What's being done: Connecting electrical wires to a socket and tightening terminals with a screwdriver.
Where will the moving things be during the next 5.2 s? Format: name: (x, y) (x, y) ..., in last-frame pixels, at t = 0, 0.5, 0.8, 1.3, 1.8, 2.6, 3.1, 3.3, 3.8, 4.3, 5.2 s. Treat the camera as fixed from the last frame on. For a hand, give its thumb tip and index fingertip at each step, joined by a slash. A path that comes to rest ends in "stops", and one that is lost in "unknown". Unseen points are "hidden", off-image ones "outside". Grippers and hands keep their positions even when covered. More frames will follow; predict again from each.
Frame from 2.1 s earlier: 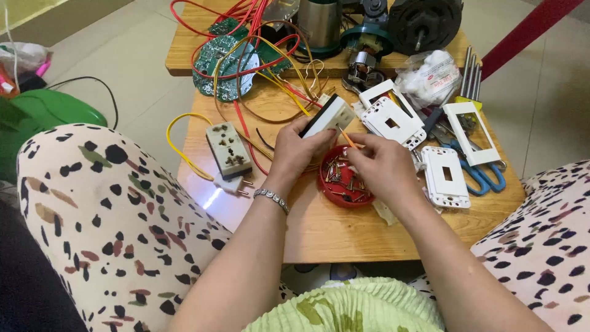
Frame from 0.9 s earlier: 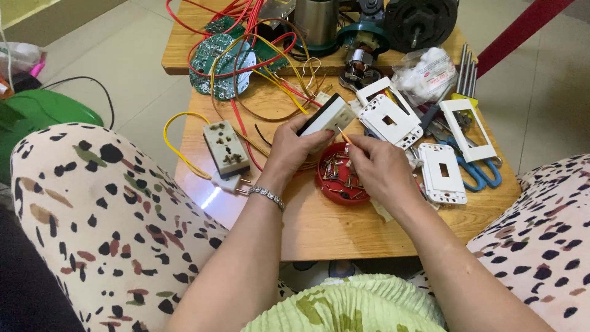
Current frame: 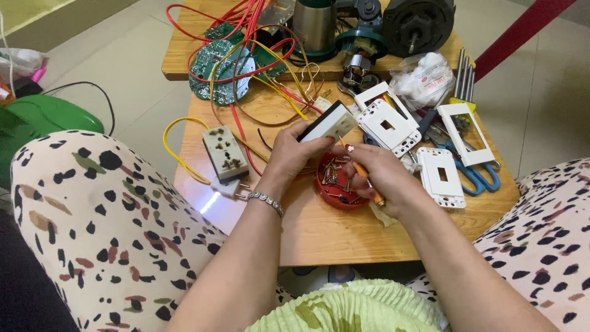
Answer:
white three-outlet socket block with black base: (329, 125) (328, 126) (329, 124) (327, 122) (299, 107) (313, 114) (303, 109) (305, 110) stops
orange screwdriver: (360, 169) (363, 169) (361, 163) (359, 162) (376, 132) (363, 145) (358, 153) stops
small white plastic socket insert: hidden hidden hidden hidden (361, 166) (361, 166) (361, 166) (362, 166) (362, 169) (383, 138) (363, 141)
left hand: (338, 146)/(327, 127) (336, 147)/(326, 128) (337, 144)/(326, 125) (337, 137)/(326, 124) (301, 102)/(298, 112) (321, 111)/(304, 114) (314, 109)/(298, 114) (314, 112)/(299, 114) stops
right hand: (351, 149)/(341, 148) (352, 149)/(339, 150) (357, 145)/(362, 151) (353, 141)/(348, 145) (381, 149)/(379, 119) (381, 145)/(376, 131) (372, 154)/(368, 149) (372, 166)/(370, 160) (371, 175)/(369, 168) (394, 143)/(397, 142) (390, 168)/(377, 165)

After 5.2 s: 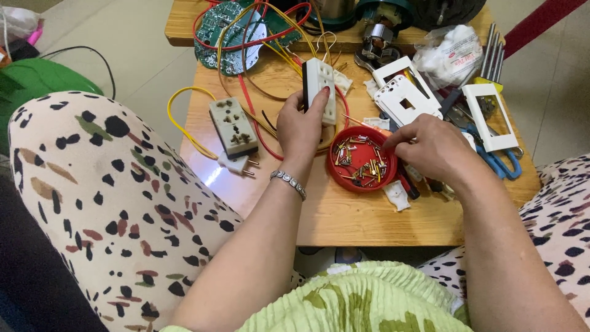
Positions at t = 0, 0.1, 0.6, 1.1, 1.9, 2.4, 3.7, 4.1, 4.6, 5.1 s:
white three-outlet socket block with black base: (319, 90) (319, 90) (319, 91) (323, 89) (375, 86) (359, 82) (340, 81) (328, 78) (323, 87) (348, 92)
left hand: (330, 92)/(312, 94) (330, 92)/(312, 93) (328, 90)/(311, 94) (324, 88)/(316, 92) (377, 115)/(357, 87) (358, 110)/(339, 83) (365, 106)/(333, 85) (352, 91)/(323, 85) (341, 88)/(323, 88) (369, 108)/(346, 100)
right hand: (402, 152)/(388, 149) (401, 155)/(385, 151) (386, 154)/(383, 150) (378, 145)/(378, 143) (377, 115)/(376, 113) (387, 116)/(385, 116) (381, 113)/(379, 107) stops

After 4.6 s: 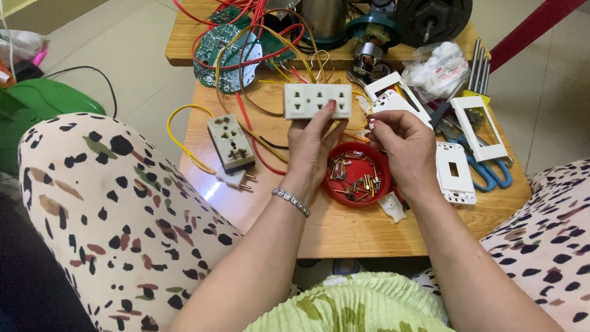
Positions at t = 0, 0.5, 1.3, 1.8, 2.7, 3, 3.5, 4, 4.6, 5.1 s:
white three-outlet socket block with black base: (317, 101) (341, 107) (350, 111) (312, 105) (288, 113) (292, 109) (294, 106) (305, 106) (311, 104) (310, 105)
orange screwdriver: (368, 144) (368, 144) (368, 144) (368, 144) (372, 146) (380, 127) (366, 121) (354, 129) (363, 132) (364, 134)
left hand: (334, 103)/(317, 102) (361, 121)/(339, 113) (367, 129)/(354, 121) (323, 104)/(309, 115) (299, 104)/(284, 119) (308, 102)/(284, 111) (310, 102)/(285, 109) (329, 113)/(299, 109) (333, 126)/(307, 112) (333, 127)/(309, 115)
right hand: (374, 125)/(374, 118) (375, 126)/(374, 119) (370, 123)/(378, 115) (391, 129)/(395, 125) (392, 155)/(389, 144) (403, 126)/(394, 128) (374, 137)/(366, 127) (363, 137)/(362, 140) (364, 135)/(363, 130) (369, 135)/(367, 130)

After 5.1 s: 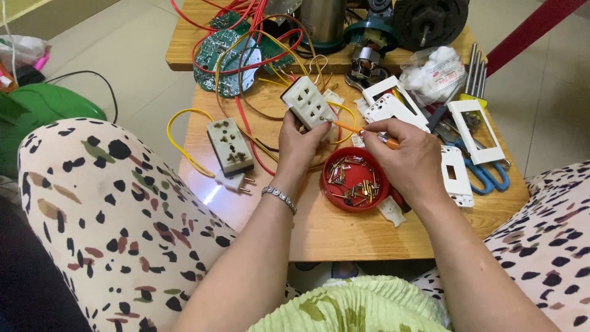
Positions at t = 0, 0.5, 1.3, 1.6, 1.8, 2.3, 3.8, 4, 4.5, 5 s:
right hand: (368, 135)/(366, 129) (368, 134)/(365, 129) (364, 138)/(363, 130) (367, 135)/(361, 129) (369, 135)/(362, 133) (368, 136)/(367, 138) (371, 140)/(370, 150) (364, 152)/(371, 141) (354, 145)/(366, 141) (370, 144)/(362, 154)

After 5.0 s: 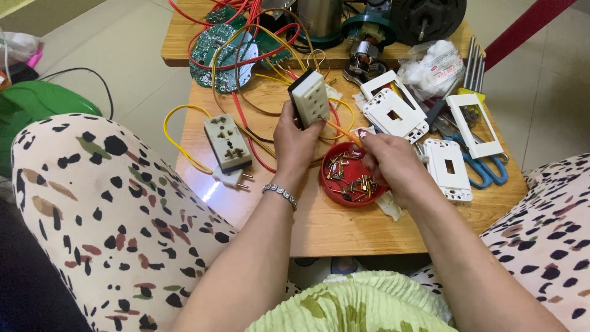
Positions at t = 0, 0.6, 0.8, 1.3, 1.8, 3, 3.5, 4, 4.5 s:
white three-outlet socket block with black base: (309, 99) (310, 100) (310, 101) (313, 105) (315, 102) stops
left hand: (324, 123)/(308, 105) (324, 127)/(308, 107) (323, 128)/(308, 108) (325, 131)/(310, 112) (327, 129)/(312, 108) (329, 130)/(317, 107) (330, 129)/(316, 107) (329, 131)/(316, 111) (332, 132)/(318, 112)
right hand: (367, 141)/(359, 152) (353, 146)/(356, 149) (362, 144)/(353, 151) (354, 146)/(347, 140) (348, 154)/(348, 141) (349, 141)/(349, 142) (353, 147)/(351, 138) (345, 161)/(346, 143) (354, 150)/(351, 141)

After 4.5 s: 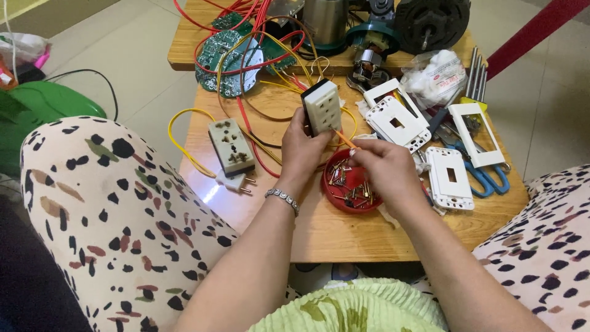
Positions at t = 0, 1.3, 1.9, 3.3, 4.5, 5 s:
orange screwdriver: (350, 144) (347, 139) (354, 151) (345, 147) (339, 140) (346, 151)
right hand: (357, 153)/(354, 145) (355, 149)/(348, 139) (352, 155)/(346, 139) (345, 156)/(347, 145) (344, 149)/(341, 139) (349, 149)/(345, 154)

